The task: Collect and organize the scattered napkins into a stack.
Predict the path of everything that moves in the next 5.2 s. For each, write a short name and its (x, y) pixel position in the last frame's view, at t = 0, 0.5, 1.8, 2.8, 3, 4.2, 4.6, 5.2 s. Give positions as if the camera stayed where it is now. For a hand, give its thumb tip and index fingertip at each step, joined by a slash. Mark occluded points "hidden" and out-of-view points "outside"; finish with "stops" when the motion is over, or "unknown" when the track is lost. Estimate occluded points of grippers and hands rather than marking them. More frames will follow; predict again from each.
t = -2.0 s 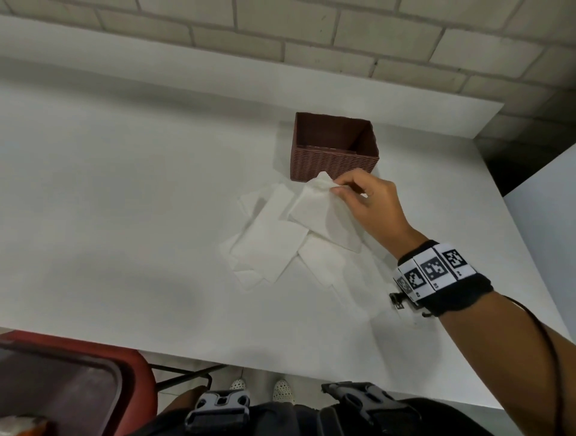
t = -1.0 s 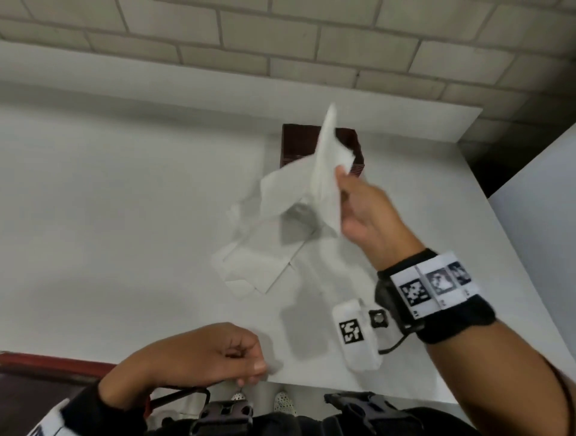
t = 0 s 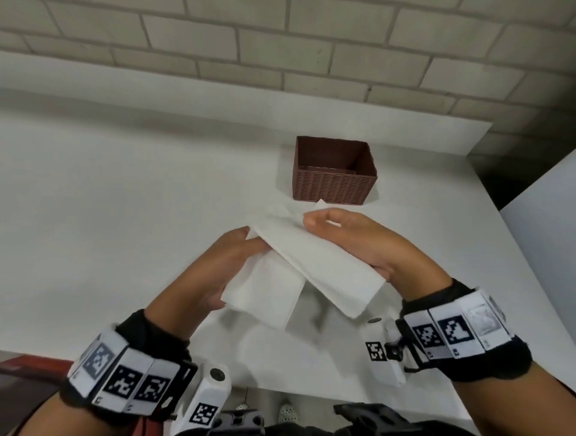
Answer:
stack of white paper napkins: (311, 263) (286, 263) (230, 304) (256, 301) (260, 302) (269, 266) (268, 245) (271, 253)
white paper napkins: hidden hidden (289, 255) (362, 270) (359, 276) (346, 261) (341, 265) (340, 238)
left hand: (287, 244)/(293, 233) (270, 250)/(289, 243) (226, 288)/(229, 272) (253, 289)/(261, 269) (258, 288)/(264, 270) (263, 255)/(269, 235) (262, 234)/(266, 216) (266, 245)/(270, 225)
right hand: (301, 219)/(297, 223) (293, 232)/(292, 223) (300, 239)/(308, 241) (362, 266)/(361, 261) (360, 269)/(368, 275) (351, 240)/(346, 241) (337, 256)/(324, 229) (354, 226)/(358, 224)

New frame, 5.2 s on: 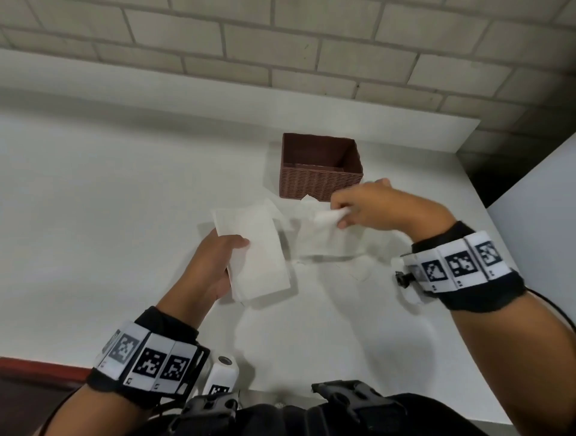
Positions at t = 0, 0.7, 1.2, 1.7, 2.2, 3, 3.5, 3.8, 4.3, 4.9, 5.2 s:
stack of white paper napkins: (254, 252) (269, 239) (267, 237) (255, 221) (242, 214) (220, 220) (214, 216) (194, 211) (166, 212) (174, 214) (180, 212)
white paper napkins: (364, 235) (364, 235) (349, 246) (355, 245) (359, 235) (333, 237) (338, 242) (329, 208) (261, 259) (253, 269) (244, 276)
left hand: (248, 243)/(252, 223) (271, 221)/(275, 223) (264, 223)/(265, 223) (249, 210)/(245, 206) (237, 204)/(231, 201) (215, 211)/(214, 210) (210, 206)/(209, 205) (188, 204)/(186, 202) (161, 205)/(159, 201) (169, 207)/(168, 204) (175, 205)/(174, 202)
right hand: (337, 223)/(340, 222) (283, 215)/(290, 200) (350, 219)/(366, 217) (361, 232)/(379, 232) (344, 214)/(343, 210) (315, 223)/(323, 204) (333, 244)/(345, 233) (339, 194)/(330, 192) (263, 242)/(260, 242) (244, 259)/(233, 237) (242, 265)/(232, 248)

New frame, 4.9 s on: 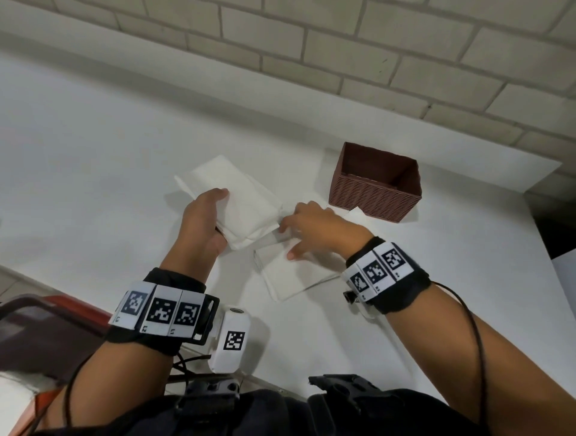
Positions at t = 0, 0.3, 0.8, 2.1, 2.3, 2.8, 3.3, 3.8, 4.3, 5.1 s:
stack of white paper napkins: (234, 200) (240, 199) (242, 196) (260, 207) (259, 207) (253, 214) (258, 219) (308, 214) (305, 210) (304, 195)
white paper napkins: (297, 268) (286, 273) (297, 264) (337, 241) (351, 230) (317, 233) (318, 240) hidden hidden hidden
left hand: (231, 193)/(231, 190) (236, 192)/(237, 190) (236, 190)/(237, 187) (255, 198)/(255, 196) (255, 202)/(254, 198) (253, 211)/(248, 196) (256, 215)/(254, 200) (297, 185)/(317, 189) (285, 182)/(310, 188) (270, 179)/(316, 179)
right hand: (287, 256)/(280, 233) (284, 262)/(276, 244) (295, 262)/(297, 262) (354, 233)/(371, 235) (364, 217)/(371, 212) (309, 215)/(313, 210) (310, 231)/(323, 227) (300, 194)/(309, 190) (335, 165)/(345, 170) (309, 216)/(317, 203)

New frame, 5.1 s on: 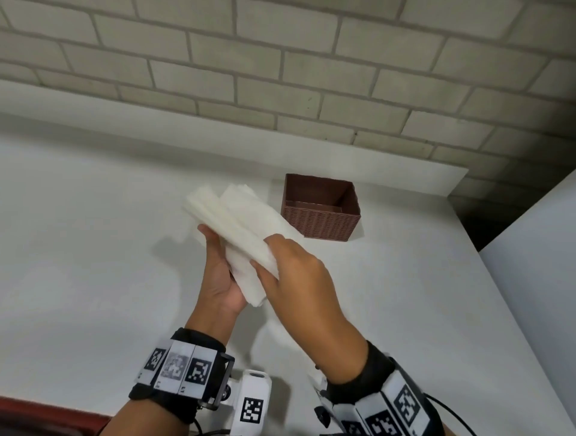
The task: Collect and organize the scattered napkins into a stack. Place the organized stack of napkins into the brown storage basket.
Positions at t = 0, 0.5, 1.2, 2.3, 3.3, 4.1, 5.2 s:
stack of white paper napkins: (245, 236) (250, 236) (237, 242) (244, 247) (302, 273) (316, 207) (322, 237)
left hand: (210, 225)/(254, 219) (222, 223)/(258, 209) (217, 226)/(249, 214) (226, 227)/(244, 219) (276, 289)/(277, 262) (274, 193)/(288, 190) (293, 226)/(273, 201)
right hand: (252, 256)/(259, 241) (269, 233)/(277, 230) (257, 249)/(262, 239) (271, 241)/(276, 239) (321, 288)/(323, 269) (325, 220)/(329, 192) (331, 238)/(349, 213)

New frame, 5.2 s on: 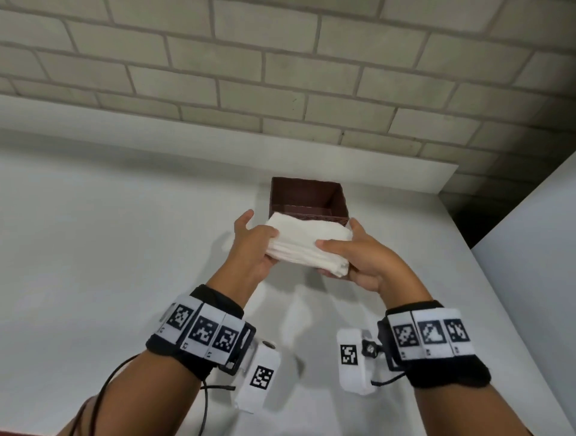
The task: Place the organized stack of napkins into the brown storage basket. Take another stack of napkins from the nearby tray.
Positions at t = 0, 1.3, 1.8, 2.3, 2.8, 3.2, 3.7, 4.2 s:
stack of white paper napkins: (308, 243) hidden hidden hidden (294, 214) stops

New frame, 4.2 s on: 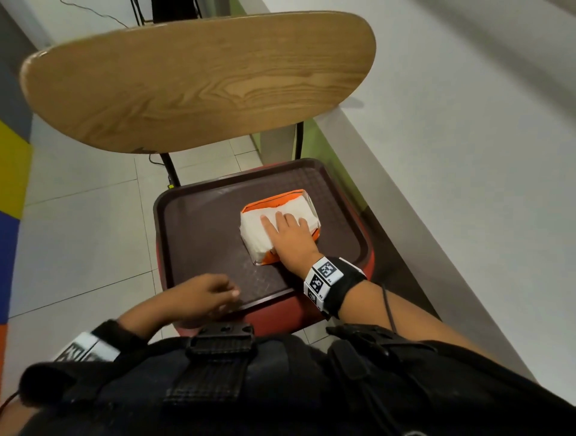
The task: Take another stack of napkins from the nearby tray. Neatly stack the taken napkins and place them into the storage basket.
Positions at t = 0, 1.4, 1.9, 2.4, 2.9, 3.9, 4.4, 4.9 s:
thick stack of white napkins: (279, 221) (316, 185) (452, 155) outside outside outside outside outside
orange plastic napkin wrapper: (280, 228) (284, 232) (309, 225) (309, 225) (309, 225) (309, 225) (309, 225) hidden

